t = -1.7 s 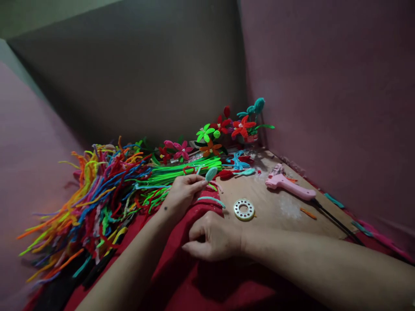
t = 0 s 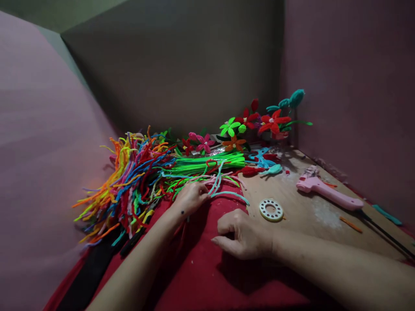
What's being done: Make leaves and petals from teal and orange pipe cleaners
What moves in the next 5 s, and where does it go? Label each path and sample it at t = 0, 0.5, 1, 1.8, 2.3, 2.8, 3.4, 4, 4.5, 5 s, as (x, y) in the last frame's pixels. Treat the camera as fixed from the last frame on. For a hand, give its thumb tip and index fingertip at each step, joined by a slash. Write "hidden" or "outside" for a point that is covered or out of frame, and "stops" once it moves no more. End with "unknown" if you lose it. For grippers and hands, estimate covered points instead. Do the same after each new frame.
long teal pipe cleaner: (213, 185) (220, 169) (237, 184) (226, 195) (226, 211) (229, 222) (230, 236) (231, 224) (222, 220) (240, 201)
left hand: (209, 195)/(209, 198) (206, 188)/(207, 193) (228, 199)/(227, 208) (224, 194)/(228, 202) (221, 195)/(222, 196) (220, 199)/(222, 204) (220, 203)/(222, 212) (216, 192)/(214, 207) (234, 209)/(238, 220) (235, 208)/(239, 217)
right hand: (217, 241)/(235, 242) (222, 188)/(218, 182) (242, 160)/(245, 165) (228, 181)/(225, 183) (222, 200)/(227, 209) (221, 207)/(231, 211) (220, 198)/(230, 203) (224, 188)/(231, 194) (231, 178)/(236, 181) (253, 157)/(259, 159)

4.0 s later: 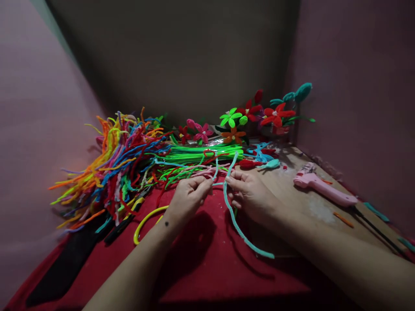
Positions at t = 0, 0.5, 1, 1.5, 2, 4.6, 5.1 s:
long teal pipe cleaner: (231, 213) (219, 208) (237, 189) (240, 173) (232, 160) (230, 197) (232, 199)
left hand: (214, 181)/(210, 196) (231, 199)/(234, 210) (233, 198)/(236, 207) (225, 193)/(226, 203) (218, 184)/(221, 194) unknown
right hand: (223, 176)/(230, 184) (231, 167)/(236, 170) (254, 148)/(261, 150) (271, 135)/(276, 138) (235, 167)/(233, 164) (225, 196)/(214, 196) (223, 198)/(214, 196)

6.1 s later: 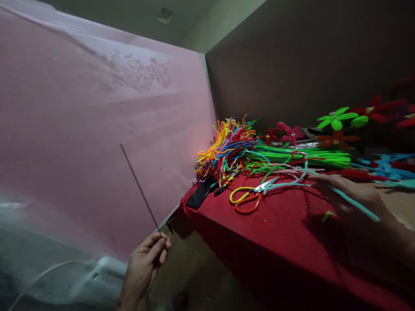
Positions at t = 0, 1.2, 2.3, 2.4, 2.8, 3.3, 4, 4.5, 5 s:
long teal pipe cleaner: (335, 190) (332, 188) (351, 177) (363, 166) (325, 162) (323, 172) (315, 167) (309, 170) (308, 164)
thin dark floral wire: (141, 191) (183, 195) hidden hidden hidden hidden hidden hidden hidden
left hand: (166, 241)/(165, 241) (170, 233)/(171, 233) unknown
right hand: (317, 187)/(308, 178) (321, 186)/(311, 179) (322, 179)/(315, 181) (329, 171)/(318, 172) (338, 160)/(323, 160) (347, 152)/(335, 154) (316, 168)/(310, 180) (314, 172)/(303, 174) (316, 176)/(311, 181)

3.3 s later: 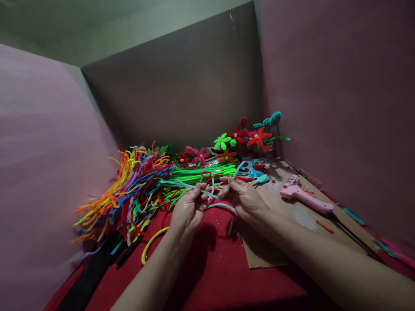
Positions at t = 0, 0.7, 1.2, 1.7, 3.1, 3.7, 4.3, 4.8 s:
long teal pipe cleaner: (219, 197) (213, 194) (211, 198) (209, 192) (208, 192) (209, 193) (208, 193) (210, 196)
left hand: (204, 184)/(206, 186) (216, 188)/(220, 187) (209, 186)/(212, 189) (214, 193)/(215, 191) (214, 193)/(212, 200) (214, 195)/(215, 199) (215, 195)/(212, 201) (213, 192)/(207, 200)
right hand: (227, 178)/(222, 179) (213, 195)/(213, 208) (215, 198)/(208, 202) (216, 201)/(214, 207) (217, 201)/(215, 200) (215, 203)/(215, 202) stops

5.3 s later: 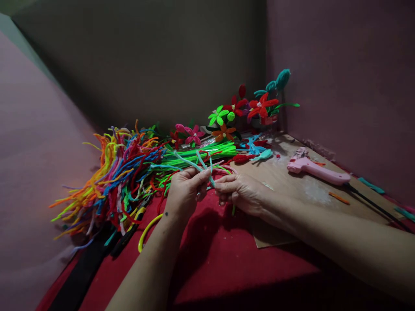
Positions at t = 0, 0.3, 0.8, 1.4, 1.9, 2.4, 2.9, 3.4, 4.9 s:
long teal pipe cleaner: (207, 173) (211, 178) (213, 179) (213, 178) (212, 184) (212, 184) (211, 182) (210, 185) (213, 189)
left hand: (213, 171)/(205, 181) (215, 173)/(212, 177) (214, 172)/(212, 175) (215, 177)/(214, 175) (211, 184)/(217, 181) (212, 191)/(214, 195) (213, 182)/(211, 187) (213, 186)/(215, 185) (214, 190)/(209, 198)
right hand: (214, 186)/(217, 187) (214, 186)/(220, 188) (215, 187)/(220, 190) (215, 182)/(219, 189) (218, 190)/(222, 196) (218, 192)/(221, 202) (217, 183)/(215, 191) (214, 186)/(216, 192) (220, 177)/(211, 176)

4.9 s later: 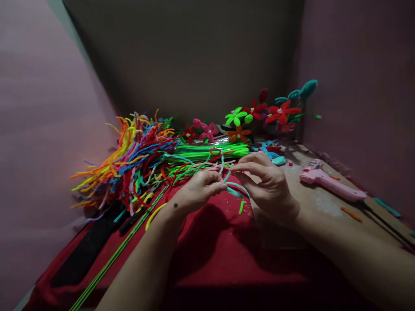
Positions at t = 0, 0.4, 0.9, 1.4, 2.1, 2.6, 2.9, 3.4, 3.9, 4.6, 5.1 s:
long teal pipe cleaner: (228, 183) (233, 189) (234, 190) (231, 186) (229, 182) (231, 185) (230, 182) (233, 184) (228, 182) (228, 182) (233, 195)
left hand: (229, 185)/(221, 192) (231, 183)/(224, 191) (231, 182)/(227, 189) (232, 181)/(222, 190) (231, 182)/(228, 184) (231, 177)/(228, 179) (227, 175)/(225, 180) (231, 176)/(226, 181) (229, 177)/(224, 180) (228, 179)/(227, 184) (233, 182)/(229, 189)
right hand: (237, 173)/(229, 171) (233, 188)/(232, 194) (232, 194)/(238, 199) (234, 188)/(237, 195) (231, 185)/(239, 194) (229, 192)/(231, 195) (231, 191)/(235, 195) (229, 193)/(230, 196) (224, 183)/(228, 197) (226, 188)/(230, 197) (230, 194)/(231, 200)

